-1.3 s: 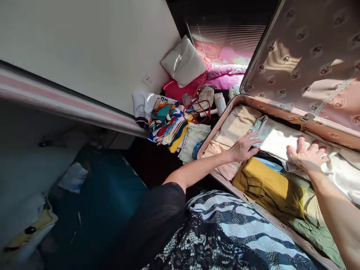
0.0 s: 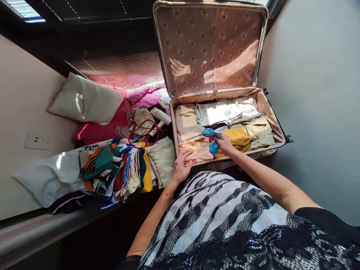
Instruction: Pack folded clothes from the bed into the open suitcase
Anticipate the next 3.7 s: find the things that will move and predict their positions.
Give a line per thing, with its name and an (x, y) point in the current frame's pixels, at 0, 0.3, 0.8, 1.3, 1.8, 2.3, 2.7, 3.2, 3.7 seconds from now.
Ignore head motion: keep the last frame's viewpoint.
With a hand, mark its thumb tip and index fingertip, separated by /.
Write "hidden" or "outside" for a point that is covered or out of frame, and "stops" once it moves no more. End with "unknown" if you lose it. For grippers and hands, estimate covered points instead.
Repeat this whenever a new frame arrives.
small blue cloth item: (212, 140) (231, 122) (253, 102) hidden hidden hidden hidden hidden hidden
cream folded garment: (162, 160) (162, 160) (162, 160) (162, 160) (162, 160) (169, 163) (167, 160) stops
left hand: (192, 161)/(194, 153) (185, 157)/(185, 154) (188, 161)/(185, 163) (166, 179)/(164, 179) (172, 170)/(161, 175) (171, 170)/(172, 167) (171, 173)/(167, 166) (174, 170)/(176, 167) (178, 170)/(177, 166)

